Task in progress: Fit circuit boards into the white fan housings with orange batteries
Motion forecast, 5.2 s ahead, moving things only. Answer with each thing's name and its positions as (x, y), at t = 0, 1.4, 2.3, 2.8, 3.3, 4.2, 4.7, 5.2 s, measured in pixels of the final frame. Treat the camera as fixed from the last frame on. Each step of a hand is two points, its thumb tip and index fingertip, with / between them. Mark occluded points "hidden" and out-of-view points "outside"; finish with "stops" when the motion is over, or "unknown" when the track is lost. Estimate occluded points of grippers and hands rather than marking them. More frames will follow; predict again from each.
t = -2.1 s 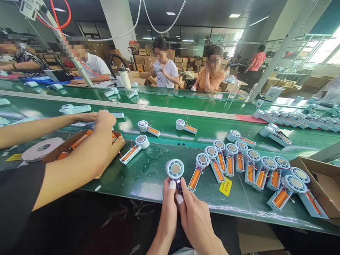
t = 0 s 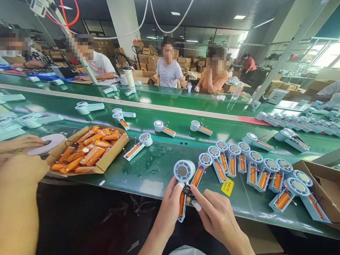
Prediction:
white fan housing with orange battery: (183, 186) (181, 176) (174, 177) (181, 161) (181, 166) stops
black circuit board: (190, 193) (185, 183) (175, 181) (180, 165) (178, 175) stops
white fan housing with orange battery: (201, 170) (201, 170) (201, 170) (201, 170) (201, 170) (207, 174) (209, 175) (209, 180)
left hand: (183, 181)/(185, 173) (181, 182)/(178, 171) (180, 176)/(177, 184) (183, 166)/(178, 173) (199, 172)/(196, 164) (194, 184)/(193, 182) (198, 178)/(197, 178) (208, 178)/(206, 185)
right hand: (200, 201)/(190, 185) (191, 195)/(188, 175) (173, 198)/(173, 182) (288, 171)/(282, 177) unknown

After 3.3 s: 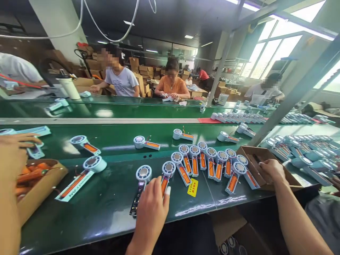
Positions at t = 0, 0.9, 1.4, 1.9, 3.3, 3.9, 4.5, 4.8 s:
white fan housing with orange battery: (166, 177) (172, 186) (173, 186) (171, 192) (169, 194) (168, 194) (167, 197) (167, 197)
black circuit board: hidden (154, 201) (156, 199) (160, 196) (161, 201) (163, 202) (164, 204) (163, 205)
left hand: (162, 187)/(160, 178) (156, 204)/(158, 200) (161, 195)/(162, 194) (171, 191)/(171, 199) (159, 207)/(163, 215) (158, 212)/(165, 210) (159, 210)/(167, 212) (157, 211)/(167, 213)

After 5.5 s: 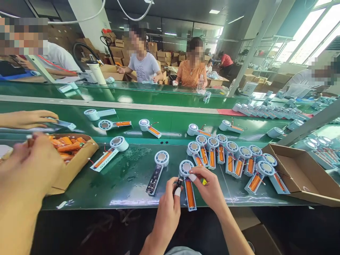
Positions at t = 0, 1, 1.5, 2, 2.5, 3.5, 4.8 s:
black circuit board: (178, 186) (173, 189) (172, 191) (176, 186) (173, 189) (175, 186) (193, 207)
left hand: (177, 191)/(179, 181) (177, 184)/(181, 186) (175, 189)/(179, 181) (176, 186)/(182, 181) (170, 194)/(179, 179) (172, 190)/(175, 178) (175, 192)/(183, 179)
right hand: (191, 176)/(189, 177) (183, 185)/(177, 186) (185, 181)/(180, 185) (182, 181)/(177, 184) (192, 185)/(188, 186) (185, 179)/(182, 180) (186, 183)/(183, 186)

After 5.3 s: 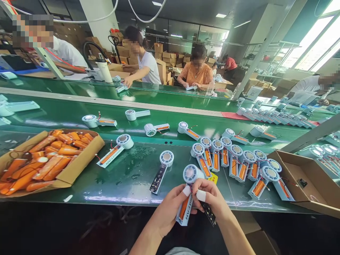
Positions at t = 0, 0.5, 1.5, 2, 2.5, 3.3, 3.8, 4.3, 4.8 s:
black circuit board: (159, 178) (159, 178) (159, 178) (159, 178) (159, 178) (159, 178) (161, 175) stops
white fan housing with orange battery: (188, 193) (182, 186) (189, 189) (184, 187) (184, 186) (187, 181) (186, 171) stops
black circuit board: (208, 211) (207, 188) (199, 199) (199, 196) (195, 201) (189, 195) (188, 179) stops
left hand: (193, 186)/(195, 192) (183, 179)/(182, 180) (193, 189)/(190, 180) (186, 182)/(186, 181) (185, 182)/(185, 183) (185, 180)/(187, 176) (161, 184)/(163, 175) (160, 185)/(163, 175) (161, 183)/(164, 170)
right hand: (196, 195)/(194, 196) (199, 186)/(198, 182) (198, 188)/(198, 208) (196, 199)/(194, 186) (198, 205)/(193, 188) (194, 210)/(194, 181) (194, 192)/(191, 174) (194, 193)/(189, 180) (193, 192)/(188, 175)

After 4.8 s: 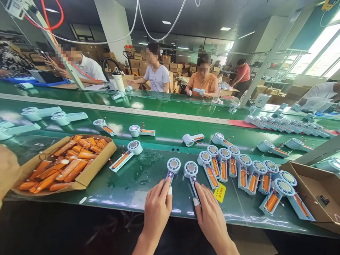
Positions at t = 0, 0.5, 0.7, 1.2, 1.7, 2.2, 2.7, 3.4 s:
white fan housing with orange battery: (171, 175) (170, 176) (169, 175) (169, 176) (169, 177) (176, 178) (180, 130) (188, 131)
black circuit board: (169, 179) (168, 181) (167, 181) (167, 183) (167, 183) (178, 184) (185, 159) (191, 136)
white fan housing with orange battery: (192, 180) (191, 181) (191, 181) (191, 182) (191, 183) (188, 176) (186, 129) (194, 130)
black circuit board: (194, 188) (195, 190) (194, 190) (194, 192) (194, 193) (189, 181) (193, 159) (196, 135)
white fan housing with orange battery: (140, 131) (140, 131) (140, 131) (140, 131) (140, 131) (140, 131) (140, 131) (159, 131)
white fan housing with orange battery: (192, 139) (192, 139) (192, 139) (192, 139) (192, 139) (192, 139) (192, 139) (212, 136)
left hand: (168, 190)/(172, 177) (168, 189)/(171, 178) (169, 189)/(171, 177) (168, 189)/(171, 178) (168, 189)/(171, 178) (166, 181)/(174, 176) (166, 181)/(169, 178) (158, 134)/(155, 126)
right hand: (200, 201)/(195, 183) (199, 198)/(194, 183) (200, 198)/(194, 183) (199, 198)/(194, 183) (199, 198)/(194, 182) (179, 191)/(185, 178) (180, 135)/(184, 131) (213, 141)/(214, 138)

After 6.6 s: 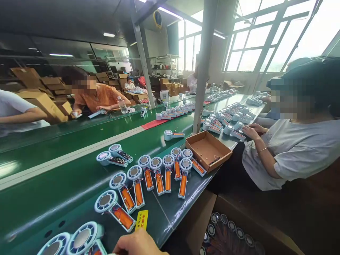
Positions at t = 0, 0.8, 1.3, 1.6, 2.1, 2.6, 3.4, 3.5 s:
white fan housing with orange battery: (56, 249) (56, 249) (56, 249) (56, 249) (56, 249) outside outside outside
white fan housing with orange battery: (89, 243) outside outside outside outside outside stops

